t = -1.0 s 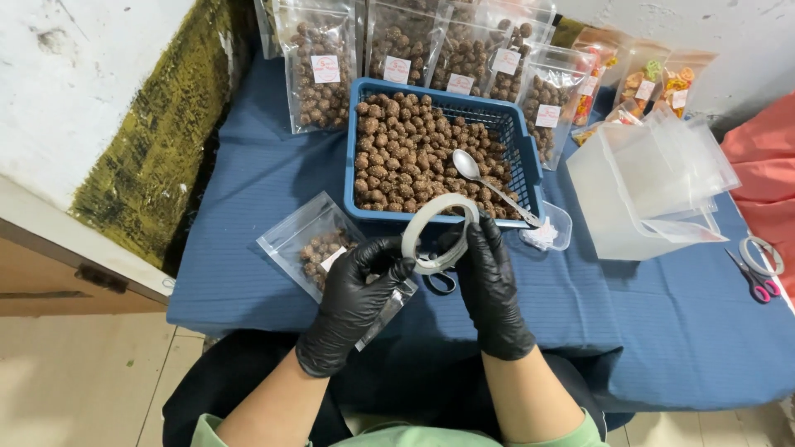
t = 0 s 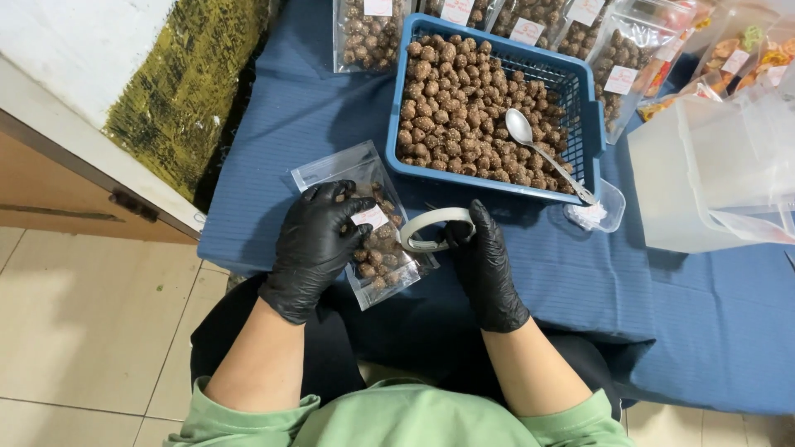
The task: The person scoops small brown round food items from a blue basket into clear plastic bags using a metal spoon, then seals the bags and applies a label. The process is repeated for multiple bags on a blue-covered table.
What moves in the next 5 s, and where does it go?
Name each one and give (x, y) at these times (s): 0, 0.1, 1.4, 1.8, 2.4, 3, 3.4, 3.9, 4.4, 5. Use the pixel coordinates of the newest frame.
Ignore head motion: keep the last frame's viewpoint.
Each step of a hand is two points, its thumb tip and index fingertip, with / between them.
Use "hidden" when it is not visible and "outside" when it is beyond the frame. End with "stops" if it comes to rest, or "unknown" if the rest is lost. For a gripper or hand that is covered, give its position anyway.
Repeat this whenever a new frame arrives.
roll of clear tape: (437, 230) (440, 228) (463, 232) (466, 229) (465, 228) (456, 231) (450, 231) (423, 206) (415, 200) (410, 203)
left hand: (371, 227)/(373, 206) (370, 227)/(377, 202) (387, 203)/(397, 229) (402, 217)/(395, 227) (398, 219)/(407, 224) (402, 219)/(408, 224) (406, 230)/(407, 228) (352, 226)/(345, 230) (348, 227)/(336, 236) (349, 226)/(339, 234)
right hand: (473, 200)/(469, 219) (475, 202)/(470, 218) (515, 215)/(498, 229) (516, 214)/(500, 229) (514, 213)/(500, 223) (502, 217)/(489, 227) (491, 212)/(481, 229) (418, 195)/(432, 197) (380, 197)/(404, 195) (380, 203)/(402, 198)

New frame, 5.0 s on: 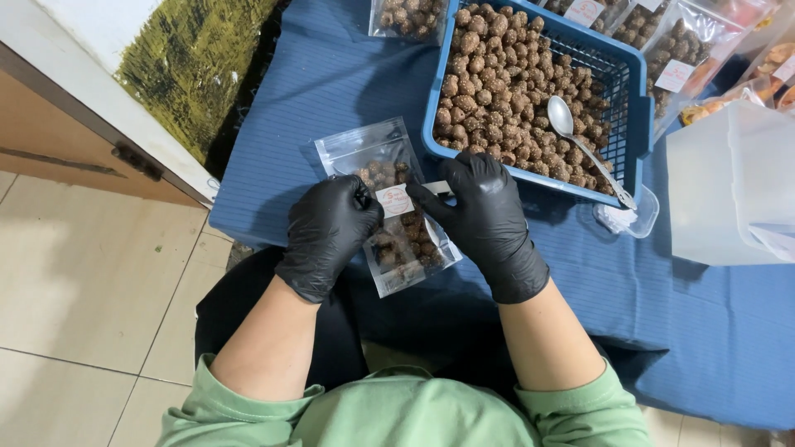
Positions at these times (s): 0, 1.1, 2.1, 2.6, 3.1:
left hand: (377, 207)/(365, 215) (380, 211)/(368, 212) (374, 212)/(366, 214) (366, 205)/(351, 184) (401, 217)/(400, 206)
right hand: (417, 187)/(443, 184) (429, 201)/(432, 191) (403, 216)/(400, 205) (407, 218)/(399, 204) (467, 198)/(461, 175)

